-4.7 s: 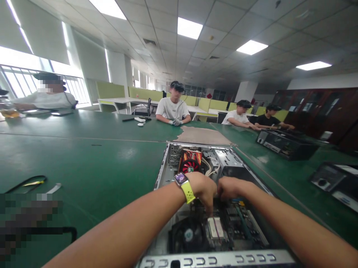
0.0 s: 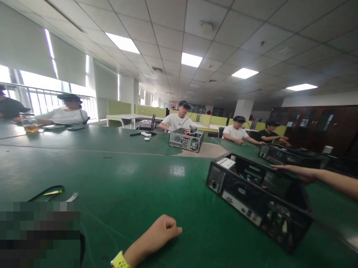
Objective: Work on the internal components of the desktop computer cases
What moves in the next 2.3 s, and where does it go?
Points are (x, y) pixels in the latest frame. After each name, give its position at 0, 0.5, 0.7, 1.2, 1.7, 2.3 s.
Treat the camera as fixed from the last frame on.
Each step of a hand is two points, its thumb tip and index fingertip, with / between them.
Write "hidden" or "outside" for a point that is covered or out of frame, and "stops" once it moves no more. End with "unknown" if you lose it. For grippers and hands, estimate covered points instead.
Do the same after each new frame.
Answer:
black computer case with teal fan: (257, 198) (243, 202) (241, 203) (205, 229) (194, 219) (194, 219)
left hand: (184, 228)/(169, 234) (223, 193)/(218, 184) (223, 195)/(213, 187) (215, 212)/(201, 205) (192, 203)/(198, 209) (190, 201)/(189, 202)
right hand: (270, 199)/(261, 200) (266, 248)/(267, 242) unknown

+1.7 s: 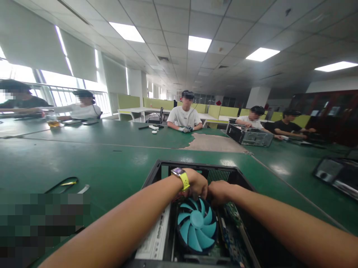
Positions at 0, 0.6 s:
left hand: (194, 203)/(201, 209) (193, 200)/(192, 201)
right hand: (215, 204)/(210, 198) (217, 192)/(214, 193)

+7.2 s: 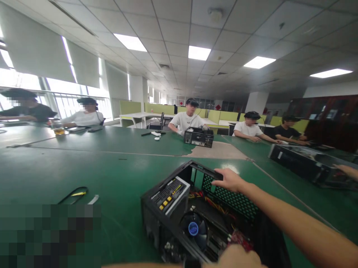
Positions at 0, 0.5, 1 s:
black computer case with dark fan and red board: (210, 222) (201, 225) (202, 232)
right hand: (212, 183)/(214, 177) (200, 183)/(202, 180) (220, 221)/(218, 218)

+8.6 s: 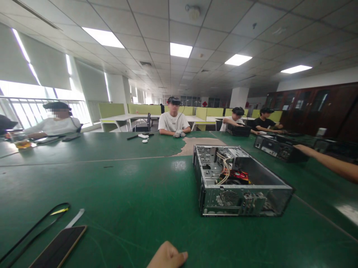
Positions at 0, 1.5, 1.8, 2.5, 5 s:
silver open computer case: (239, 182) (239, 182) (239, 182) (240, 180) (211, 229)
left hand: (190, 254)/outside (190, 242)/(180, 256) (191, 203)/(190, 209) (184, 196)/(181, 205) unknown

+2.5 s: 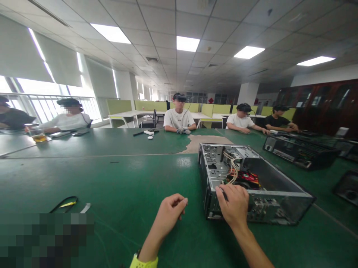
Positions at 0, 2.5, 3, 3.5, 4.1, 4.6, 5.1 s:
silver open computer case: (251, 185) (217, 237) (217, 237) (217, 237) (221, 237) (210, 232) (187, 224)
red graphics card with fan: (248, 179) hidden (237, 169) (200, 253) (193, 261) stops
green RAM stick: hidden hidden hidden hidden (240, 212) (254, 247) (219, 181)
black CPU cooler fan: hidden (260, 244) (258, 267) stops
right hand: (218, 189)/(219, 189) outside/(252, 227) (248, 219)/(245, 215) (213, 230)/(214, 222) (248, 202)/(250, 205) (271, 251)/(269, 247) (219, 166)/(225, 169)

